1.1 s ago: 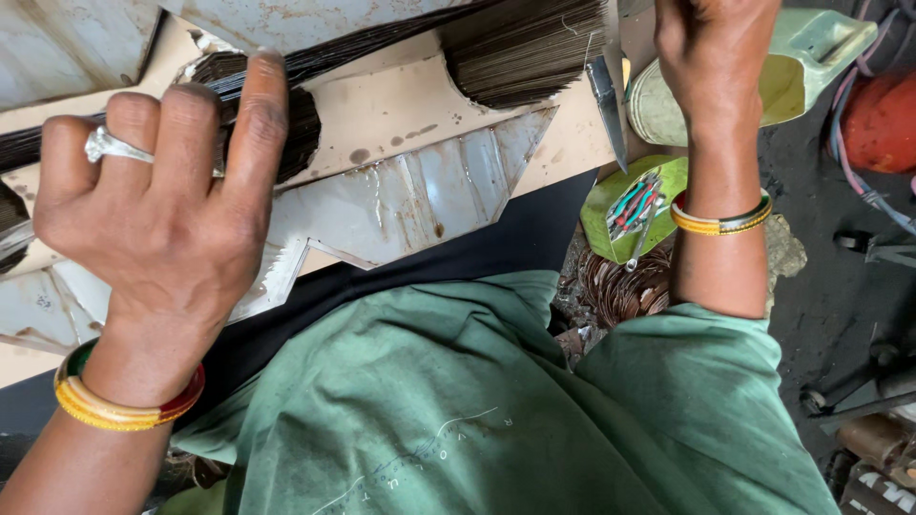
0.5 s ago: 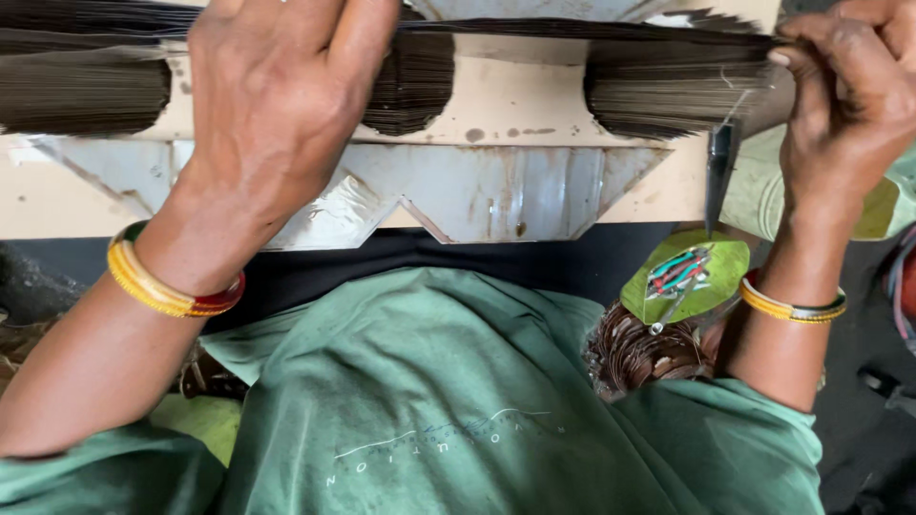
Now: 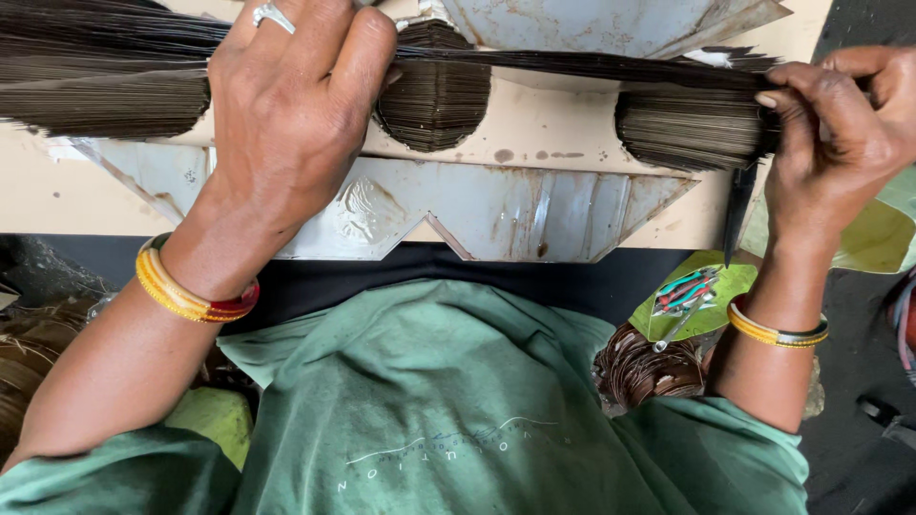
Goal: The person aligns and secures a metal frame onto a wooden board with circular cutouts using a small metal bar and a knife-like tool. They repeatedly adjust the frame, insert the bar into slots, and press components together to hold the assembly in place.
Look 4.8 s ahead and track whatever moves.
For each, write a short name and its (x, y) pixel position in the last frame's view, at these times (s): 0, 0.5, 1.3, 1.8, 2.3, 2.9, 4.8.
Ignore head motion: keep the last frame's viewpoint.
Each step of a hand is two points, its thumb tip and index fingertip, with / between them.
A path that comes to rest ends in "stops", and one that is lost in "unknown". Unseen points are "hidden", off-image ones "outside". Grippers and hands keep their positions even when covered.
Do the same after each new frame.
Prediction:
notched grey metal sheets: (426, 190) (426, 190) (426, 190) (426, 190) (426, 190) (431, 184) (411, 100)
bundle of dark metal laminations: (429, 56) (416, 54) (401, 102) (265, 21) (307, 92) (219, 78) (219, 78)
left hand: (347, 70)/(353, 55) (348, 61)/(363, 44) (338, 88)/(293, 35) (305, 62)/outside (332, 129)/(319, 38) (404, 243)/(385, 155) outside
right hand: (767, 121)/(784, 91) (771, 114)/(786, 85) (628, 119)/(651, 9) (560, 72)/(490, 43) (557, 91)/(515, 46) (455, 228)/(485, 161) (563, 162)/(601, 166)

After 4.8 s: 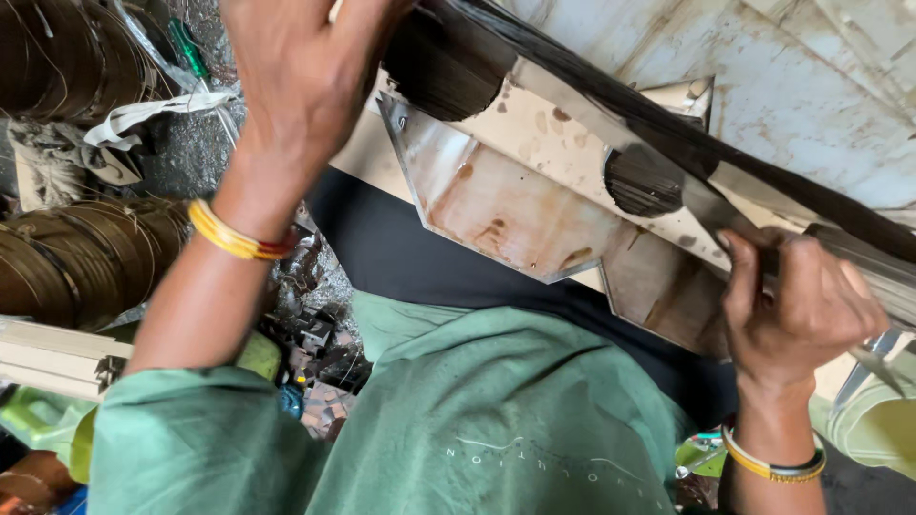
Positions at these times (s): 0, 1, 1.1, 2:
notched grey metal sheets: (673, 164) (701, 108) (696, 114) (661, 142)
left hand: (380, 25)/outside (493, 148)/(486, 85) (494, 144)/(480, 76) unknown
right hand: (742, 256)/(774, 272) (792, 332)/(807, 335) (790, 338)/(806, 341) (737, 258)/(764, 272)

